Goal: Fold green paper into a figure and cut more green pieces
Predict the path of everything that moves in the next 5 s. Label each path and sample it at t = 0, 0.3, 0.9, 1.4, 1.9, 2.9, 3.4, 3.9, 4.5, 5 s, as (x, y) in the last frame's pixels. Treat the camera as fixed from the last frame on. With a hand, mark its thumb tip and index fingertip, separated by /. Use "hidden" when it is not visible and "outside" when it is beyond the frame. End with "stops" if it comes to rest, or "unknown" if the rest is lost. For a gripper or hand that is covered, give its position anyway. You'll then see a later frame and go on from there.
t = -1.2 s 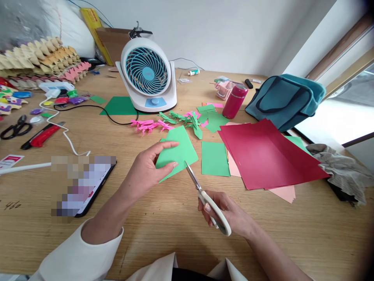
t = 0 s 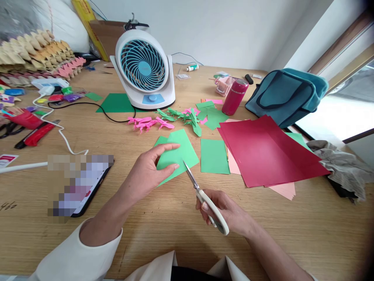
green paper folded into a triangle: (176, 155) (176, 155) (176, 155) (176, 155) (175, 155) (175, 152) (178, 154) (179, 157) (179, 157) (182, 163)
left hand: (178, 165)/(178, 147) (178, 164)/(177, 146) (178, 164)/(177, 146) (178, 164)/(177, 147) (177, 164)/(177, 146) (177, 165)/(172, 138) (179, 168)/(176, 141) (181, 169)/(179, 143) (181, 170)/(179, 143) (185, 174)/(185, 145)

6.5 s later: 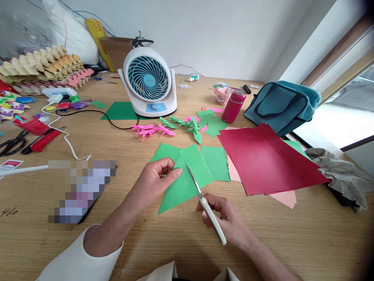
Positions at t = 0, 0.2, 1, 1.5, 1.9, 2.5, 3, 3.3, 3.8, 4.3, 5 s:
white-handled scissors: (203, 201) (203, 202) (202, 202) (203, 202) (203, 202) (201, 203) (201, 203) (202, 202) (202, 203) (202, 202) (233, 170)
green paper folded into a triangle: (184, 180) (184, 181) (182, 181) (183, 187) (184, 187) (181, 190) (182, 193) (181, 195) (182, 201) (183, 201) (175, 182)
left hand: (182, 169)/(169, 179) (182, 170)/(169, 179) (179, 165)/(169, 179) (182, 170)/(170, 182) (182, 169)/(170, 182) (181, 167)/(170, 181) (183, 169)/(171, 183) (183, 169)/(171, 182) (186, 172)/(172, 186) (186, 172)/(173, 186) (177, 168)/(176, 171)
right hand: (198, 212)/(202, 218) (198, 212)/(202, 218) (197, 213)/(200, 219) (198, 214)/(201, 219) (196, 212)/(203, 219) (195, 215)/(200, 220) (195, 213)/(201, 221) (195, 214)/(202, 222) (198, 215)/(205, 221) (197, 214)/(207, 222) (229, 179)/(233, 184)

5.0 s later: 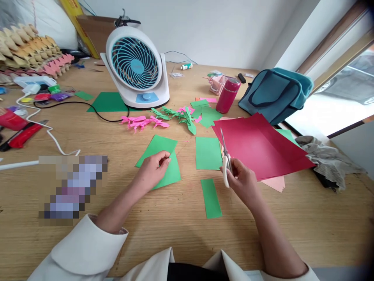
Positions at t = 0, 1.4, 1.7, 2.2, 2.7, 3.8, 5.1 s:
white-handled scissors: (226, 158) (251, 159) (255, 162) stops
green paper folded into a triangle: (168, 173) (181, 173) (174, 170) (174, 170) (174, 170) (164, 180) (161, 178)
narrow green paper strip: (211, 198) (211, 198) (211, 198) (212, 199) (209, 199) (201, 103) (201, 103)
rectangular green paper sheet: (209, 153) (209, 153) (209, 153) (209, 153) (209, 153) (209, 153) (198, 156)
left hand: (170, 159)/(170, 163) (196, 191)/(200, 178) (196, 196)/(199, 182) (192, 189)/(196, 179) (192, 185)/(195, 178) (173, 167)/(179, 160) (193, 167)/(194, 156)
right hand: (222, 168)/(226, 172) (250, 161)/(254, 160) (220, 172)/(216, 165) (212, 197)/(207, 189) (212, 192)/(207, 191) (217, 159)/(211, 148) (208, 176)/(206, 173)

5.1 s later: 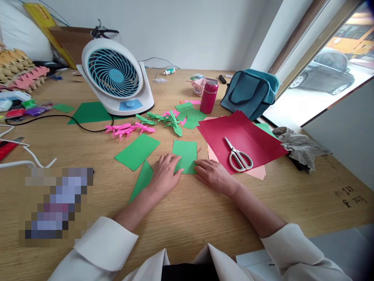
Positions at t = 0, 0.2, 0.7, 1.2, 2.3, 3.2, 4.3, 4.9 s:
rectangular green paper sheet: (185, 157) (185, 157) (184, 159) (183, 156) (182, 163) (183, 186) (181, 182) (187, 181)
left hand: (182, 168)/(182, 158) (184, 173)/(184, 163) (179, 165)/(179, 164) (170, 158)/(170, 157) (153, 148)/(165, 148) (180, 170)/(179, 171) (178, 173)/(187, 175) (182, 169)/(185, 172)
right hand: (196, 175)/(195, 172) (197, 172)/(197, 174) (199, 167)/(196, 158) (201, 161)/(205, 161) (206, 166)/(203, 167) (203, 174)/(197, 178) (194, 176)/(197, 175) (201, 165)/(199, 167)

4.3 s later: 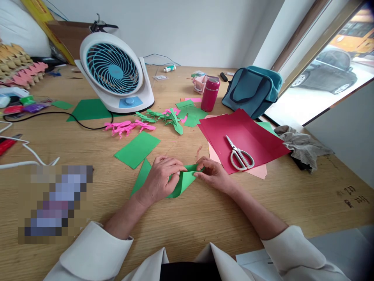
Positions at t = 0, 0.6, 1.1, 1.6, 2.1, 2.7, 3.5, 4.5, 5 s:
rectangular green paper sheet: (182, 180) (188, 180) (192, 168) (191, 166) (189, 169) (187, 168) (185, 170) (183, 178) (185, 181)
left hand: (178, 171)/(187, 173) (183, 167)/(185, 170) (175, 170)/(186, 169) (177, 170)/(187, 170) (180, 177)/(189, 176) (191, 181)/(191, 179) (187, 175)/(188, 177) (181, 173)/(181, 178) (182, 171)/(181, 177)
right hand: (194, 175)/(198, 174) (201, 163)/(199, 165) (201, 164)/(200, 160) (200, 165)/(199, 156) (198, 174)/(194, 166) (202, 175)/(200, 176) (197, 177)/(197, 175) (199, 178)/(201, 175) (200, 181)/(203, 177)

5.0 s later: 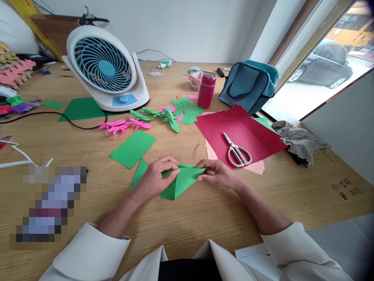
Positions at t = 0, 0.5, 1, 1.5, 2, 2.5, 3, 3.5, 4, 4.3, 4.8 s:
rectangular green paper sheet: (182, 180) (181, 181) (180, 183) (182, 176) (183, 174) (184, 174) (186, 174) (187, 174) (187, 174) (187, 174) (184, 173)
left hand: (179, 170)/(177, 175) (183, 172)/(180, 175) (180, 171)/(178, 175) (179, 169)/(176, 175) (180, 173)/(178, 178) (180, 174)/(178, 180) (182, 176)/(180, 182) (182, 177)/(180, 182) (182, 178)/(181, 183) (182, 178)/(180, 183) (179, 172)/(177, 177)
right hand: (197, 179)/(200, 175) (193, 178)/(200, 178) (197, 176)/(199, 174) (200, 164)/(199, 158) (203, 160)/(202, 157) (205, 157)/(203, 157) (205, 158)/(201, 157) (206, 157)/(206, 157) stops

